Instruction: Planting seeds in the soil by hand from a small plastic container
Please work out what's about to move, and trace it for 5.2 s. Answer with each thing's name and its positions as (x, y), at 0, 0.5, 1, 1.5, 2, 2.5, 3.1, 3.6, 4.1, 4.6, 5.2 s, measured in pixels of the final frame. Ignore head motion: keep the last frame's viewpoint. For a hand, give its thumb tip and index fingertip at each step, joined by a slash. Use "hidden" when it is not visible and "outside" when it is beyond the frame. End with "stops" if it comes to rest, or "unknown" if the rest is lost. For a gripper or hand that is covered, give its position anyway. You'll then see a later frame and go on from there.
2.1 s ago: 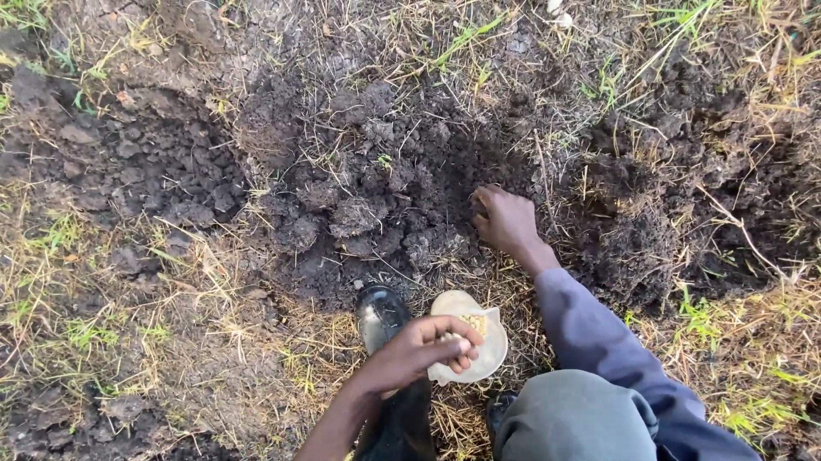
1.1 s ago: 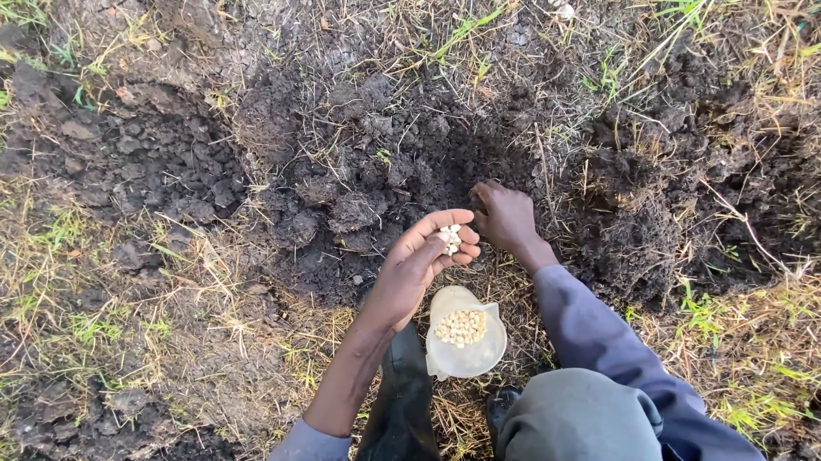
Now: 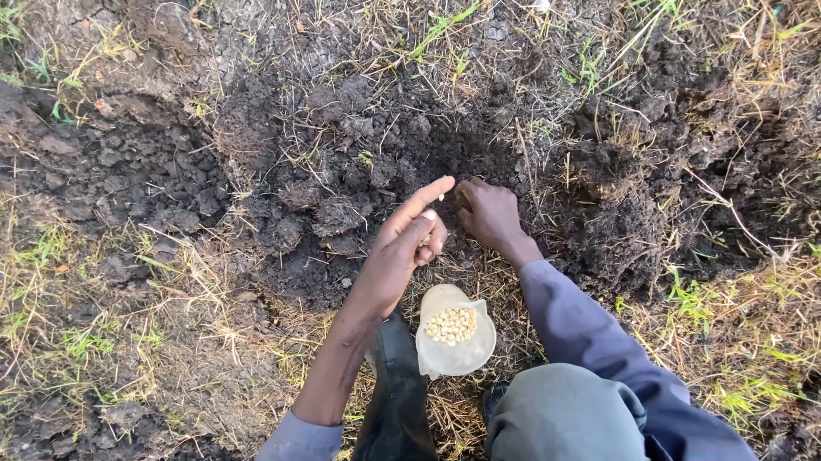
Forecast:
translucent plastic jug of seeds: (455, 333) (455, 333) (455, 333) (455, 333) (455, 333) (455, 333) (455, 333) (455, 333) (456, 336) (442, 319) (364, 276)
left hand: (429, 222)/(450, 184) (394, 230)/(418, 201) (385, 247)/(408, 224) (387, 253)/(411, 233) (381, 259)/(406, 239) (386, 267)/(411, 252) (421, 296)/(446, 296) (430, 323)/(416, 350) (435, 347)/(419, 365) (415, 331)/(402, 363) (335, 306)/(323, 334)
right hand: (466, 213)/(462, 195) (478, 212)/(473, 197) (462, 204)/(459, 198) (451, 199)/(452, 193) (446, 212)/(438, 214) (463, 208)/(449, 202) (487, 200)/(472, 186) (472, 225)/(456, 210) (488, 219)/(468, 214) (637, 346)/(644, 329) (620, 354)/(658, 346)

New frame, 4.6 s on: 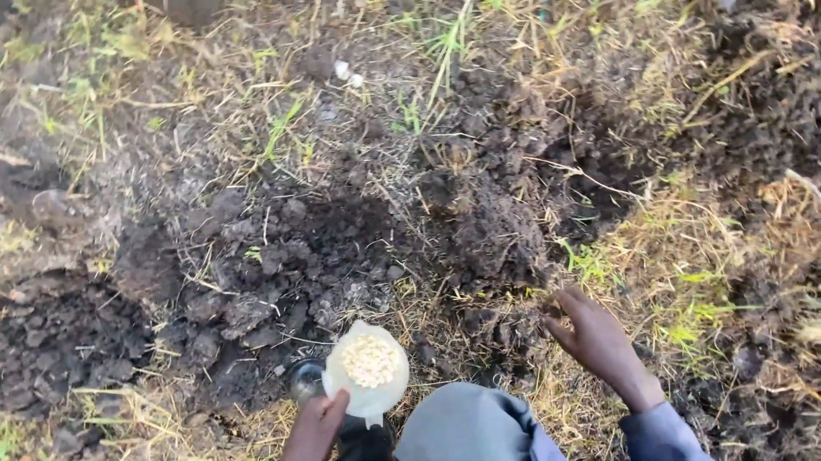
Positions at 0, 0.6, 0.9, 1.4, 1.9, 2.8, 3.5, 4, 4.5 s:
translucent plastic jug of seeds: (367, 369) (290, 357) (254, 366) (403, 277) (460, 178) (469, 43) (451, 60) (437, 72) (440, 73)
left hand: (346, 390)/(341, 426) (274, 396)/(265, 427) (246, 406)/(221, 460) (371, 318)/(350, 364) (448, 223)/(458, 239) (452, 76)/(447, 101) (440, 90)/(437, 112) (426, 97)/(412, 122) (435, 78)/(423, 119)
right hand: (541, 323)/(546, 305) (557, 332)/(590, 310) (562, 333)/(594, 307) (558, 340)/(589, 312) (564, 335)/(588, 308) (547, 173)/(555, 168) (547, 172)/(547, 167) (566, 165)/(562, 164) (564, 185)/(561, 184)

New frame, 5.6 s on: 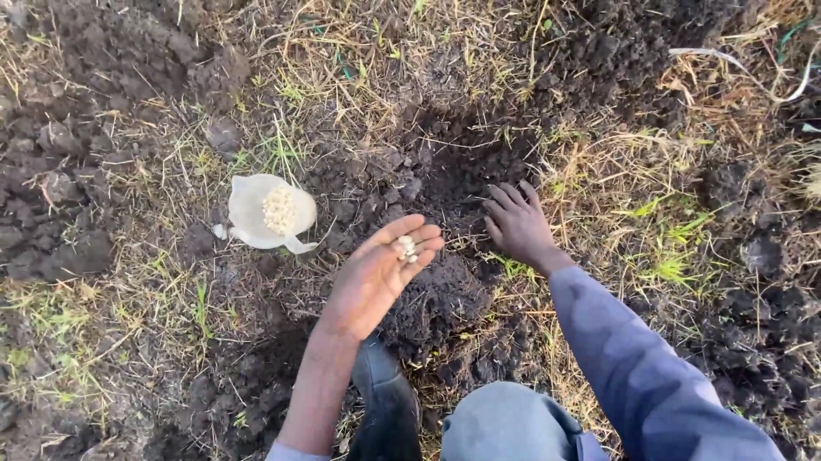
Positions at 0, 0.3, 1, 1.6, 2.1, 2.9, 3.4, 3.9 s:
handful of white seeds: (407, 248) (424, 245) (431, 232) (435, 195) (425, 196) (428, 198) (420, 171) (388, 194)
left hand: (402, 247)/(422, 220) (422, 243)/(442, 216) (432, 229)/(445, 204) (442, 194)/(445, 177) (433, 180)/(441, 165) (437, 206)/(443, 171) (443, 170)/(437, 150) (406, 192)/(403, 171)
right hand: (485, 220)/(486, 205) (486, 219)/(486, 205) (487, 219)/(485, 204) (487, 219)/(485, 204) (488, 219)/(485, 204) (487, 218)/(484, 204) (486, 217)/(483, 204) (474, 212)/(472, 190)

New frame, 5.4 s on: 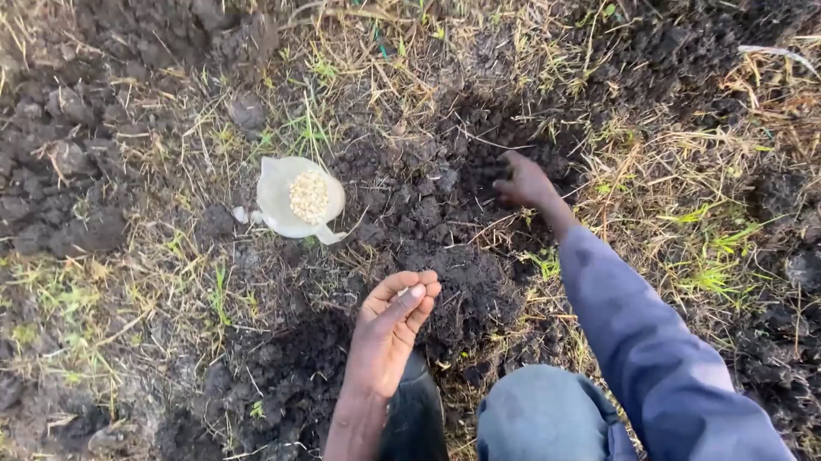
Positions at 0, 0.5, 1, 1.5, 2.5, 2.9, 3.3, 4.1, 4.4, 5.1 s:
translucent plastic jug of seeds: (299, 197) (299, 197) (299, 197) (299, 197) (299, 197) (293, 189) (301, 188) (165, 319) outside outside
handful of white seeds: (403, 293) (395, 293) (387, 300) (378, 306) hidden hidden hidden hidden hidden hidden
left hand: (419, 294)/(415, 277) (411, 294)/(411, 278) (408, 297)/(408, 281) (376, 292)/(386, 272) (265, 236)/(283, 273) (259, 188)/(295, 182) (279, 209)/(266, 219) (151, 385)/(132, 348) outside outside
right hand: (497, 185)/(498, 169) (486, 171)/(492, 152) (516, 148)/(515, 134) (512, 181)/(491, 159) (486, 192)/(483, 179) (487, 208)/(483, 195) (491, 212)/(491, 197) outside outside unknown

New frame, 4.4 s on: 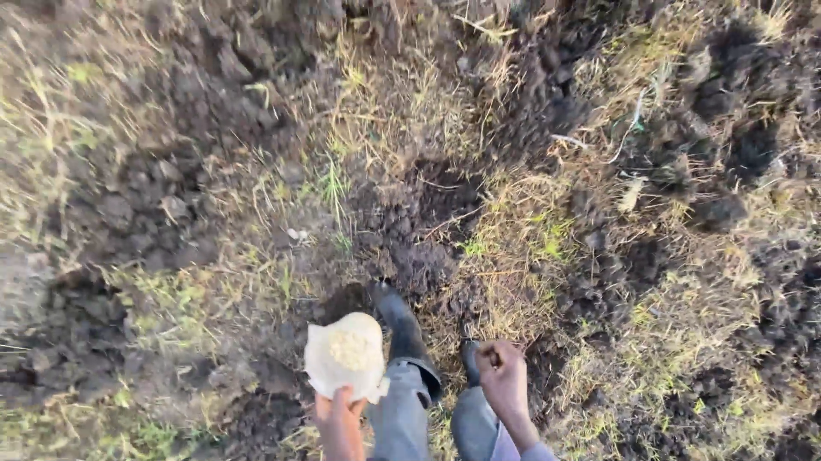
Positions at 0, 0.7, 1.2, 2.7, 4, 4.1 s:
translucent plastic jug of seeds: (345, 357) (442, 354) (619, 318) (648, 130) (619, 129) (618, 128)
left hand: (346, 390)/(330, 378) (451, 384)/(422, 364) (668, 343)/(621, 327) (712, 126)/(671, 123) (662, 119)/(619, 120) (664, 117)/(615, 120)
right hand: (478, 359)/(478, 363) (551, 359)/(553, 361) (776, 354)/(762, 345) (757, 157)/(756, 165) (635, 148)/(650, 150) (641, 140)/(643, 147)

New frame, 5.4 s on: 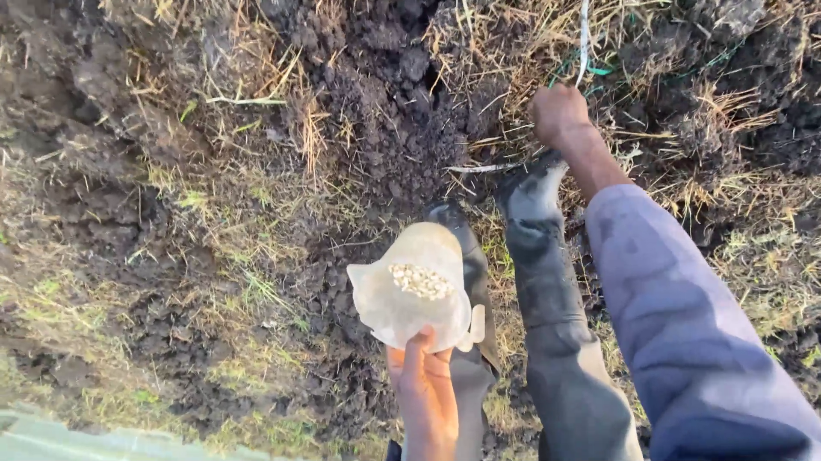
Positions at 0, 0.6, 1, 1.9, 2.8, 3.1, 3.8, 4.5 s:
translucent plastic jug of seeds: (413, 289) (413, 292) (416, 292) (421, 287) (421, 280) (415, 278) (420, 280) (425, 277)
right hand: (547, 125)/(546, 131) (584, 109)/(566, 101) (588, 106)/(621, 100) (561, 89)/(564, 110) (563, 131)/(566, 115) (556, 141)/(560, 123) (553, 139)/(577, 131) (654, 120)/(684, 139)

